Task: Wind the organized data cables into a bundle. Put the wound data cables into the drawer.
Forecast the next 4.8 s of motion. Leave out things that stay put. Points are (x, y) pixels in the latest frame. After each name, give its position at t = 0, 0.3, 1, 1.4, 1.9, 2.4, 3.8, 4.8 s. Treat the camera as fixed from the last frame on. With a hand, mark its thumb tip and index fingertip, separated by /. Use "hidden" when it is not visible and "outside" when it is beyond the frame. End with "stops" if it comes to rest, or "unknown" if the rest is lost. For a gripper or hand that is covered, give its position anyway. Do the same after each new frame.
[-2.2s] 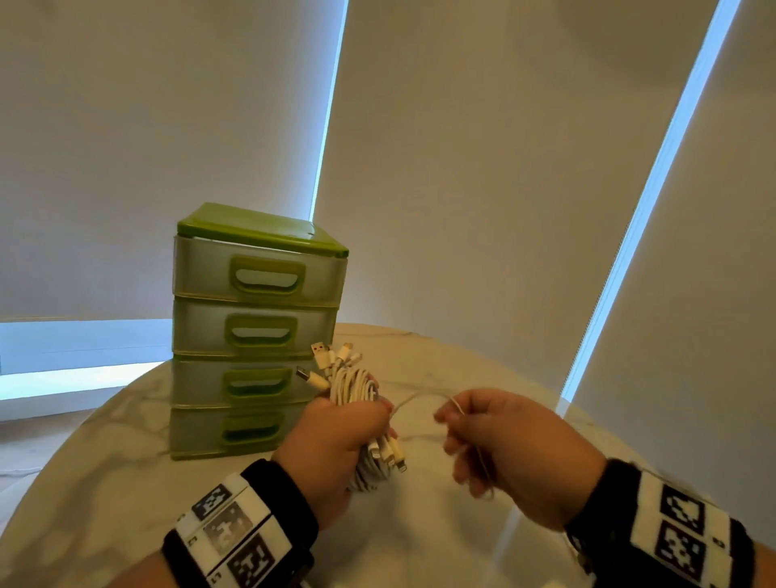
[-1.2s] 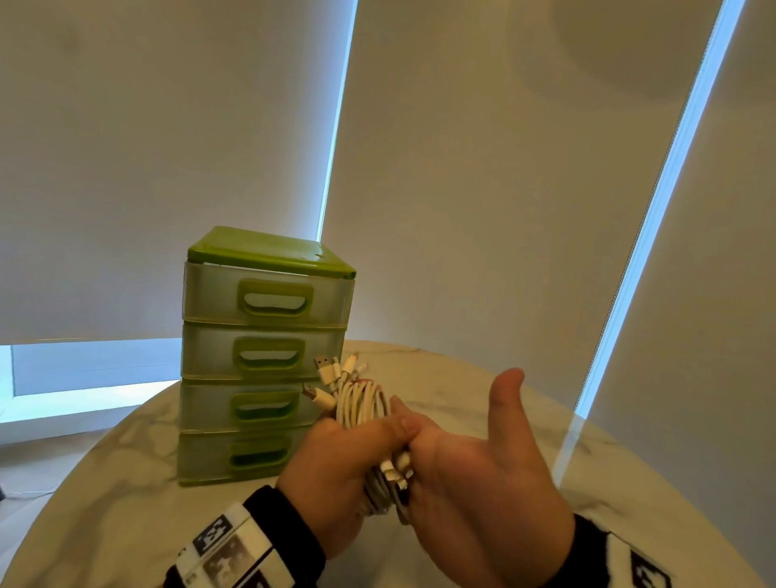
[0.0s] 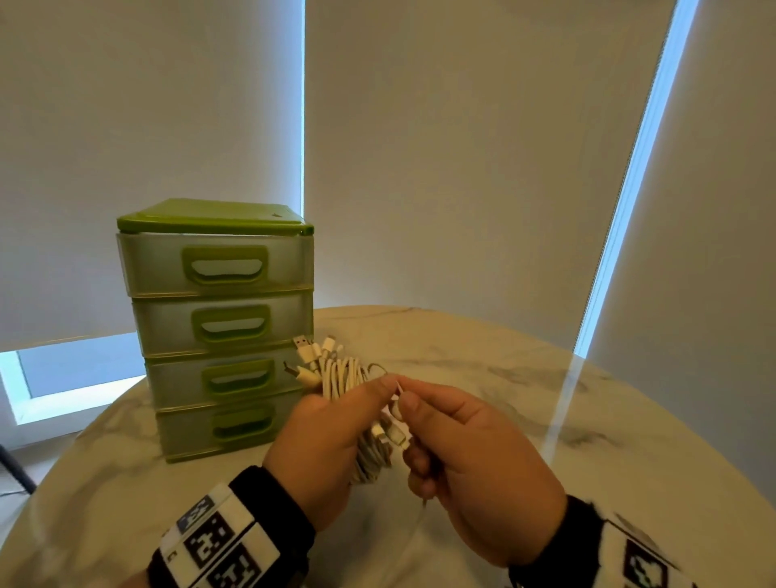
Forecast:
bundle of white data cables: (355, 410) (356, 414) (378, 446) (343, 407) (359, 418) (350, 410) (366, 427) (383, 444)
left hand: (396, 378)/(393, 411) (408, 401)/(411, 424) (411, 479)/(433, 445) (372, 416)/(382, 395) (403, 417)/(403, 409) (376, 375)/(387, 390) (379, 435)/(405, 401) (425, 456)/(422, 456)
right hand: (394, 404)/(375, 387) (364, 449)/(368, 419) (418, 452)/(433, 408) (441, 399)/(426, 392) (403, 426)/(388, 395) (381, 438)/(373, 422) (408, 457)/(400, 401) (403, 448)/(406, 341)

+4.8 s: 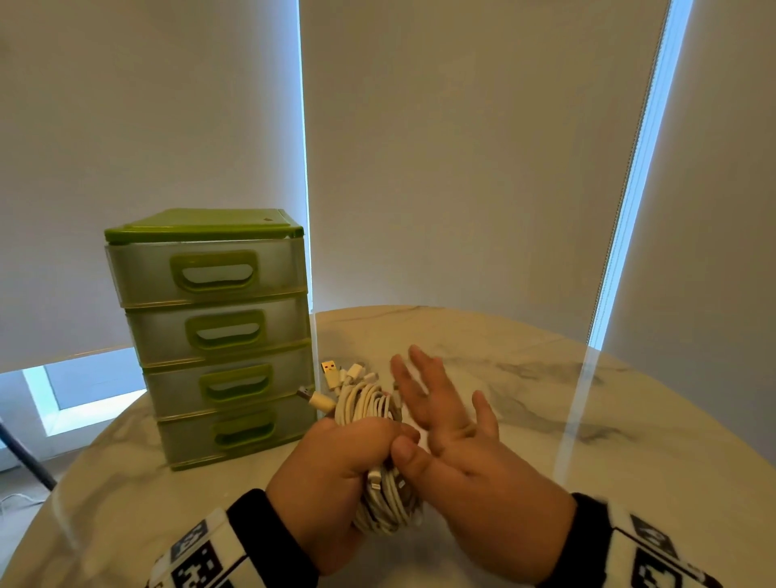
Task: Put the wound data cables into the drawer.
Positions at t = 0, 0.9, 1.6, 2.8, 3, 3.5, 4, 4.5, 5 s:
bundle of white data cables: (376, 449) (420, 432) (470, 405) (500, 395) (498, 398) (467, 415) (169, 432) (160, 408) (185, 425)
translucent drawer with green handle: (238, 430) (238, 430) (238, 430) (238, 430) (238, 430) (238, 430) (238, 430) (243, 447) (234, 514)
left hand: (419, 460)/(421, 459) (446, 510)/(465, 419) (488, 465)/(502, 391) (524, 445)/(512, 384) (526, 438)/(510, 350) (466, 455)/(488, 373) (146, 470)/(222, 393) (132, 429)/(210, 363) (162, 452)/(233, 393)
right hand: (388, 453)/(398, 341) (390, 415)/(384, 403) (469, 372)/(444, 378) (484, 353)/(469, 366) (487, 354)/(466, 369) (512, 343)/(429, 374) (327, 410)/(289, 458) (279, 383)/(202, 446) (236, 500)/outside

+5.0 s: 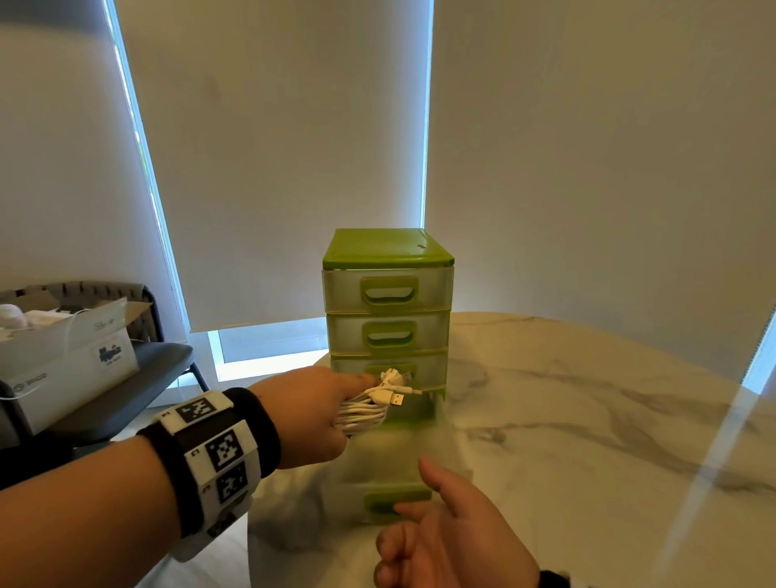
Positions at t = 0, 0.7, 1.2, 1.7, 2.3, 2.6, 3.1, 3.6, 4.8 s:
bundle of white data cables: (366, 405) (420, 429) (417, 427) (419, 427) (415, 424) (415, 422) (398, 419) (405, 421) (415, 426)
translucent drawer with green handle: (392, 475) (406, 482) (417, 488) stops
left hand: (354, 421)/(396, 386) (415, 459)/(430, 419) (427, 458)/(385, 419) (408, 468)/(387, 434) (418, 486)/(397, 426) (412, 483)/(387, 421) (410, 477)/(391, 421) (409, 471)/(391, 419) (414, 473)/(397, 417)
right hand: (410, 467)/(364, 518) (440, 463)/(437, 428) (431, 449)/(425, 417) (434, 448)/(418, 420) (429, 439)/(417, 422) (416, 418)/(406, 397) (409, 423)/(378, 408) (405, 423)/(403, 431) (422, 408)/(417, 412)

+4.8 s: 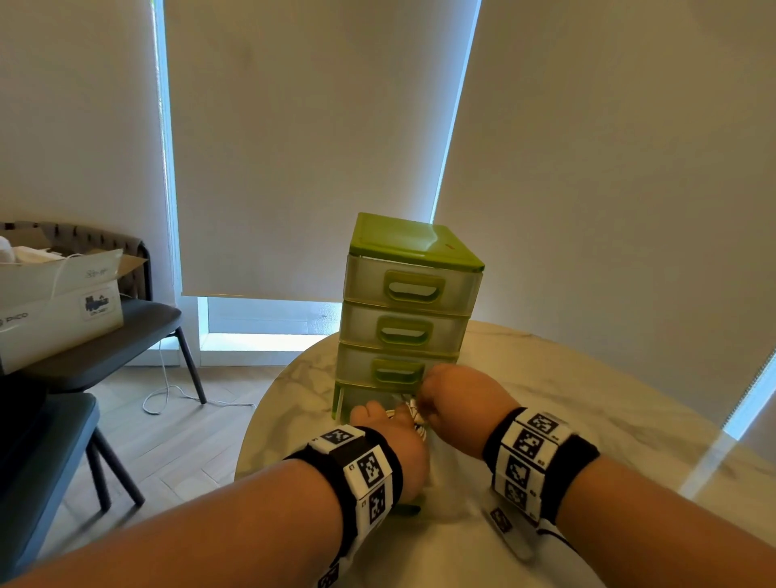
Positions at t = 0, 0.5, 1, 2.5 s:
bundle of white data cables: (413, 422) (412, 431) (410, 442) (423, 416)
left hand: (407, 469)/(395, 411) (412, 452)/(412, 416) (389, 458)/(391, 442) (431, 417)/(419, 398)
right hand: (425, 405)/(418, 408) (433, 433)/(423, 427) (443, 506)/(433, 465) (450, 501)/(450, 485)

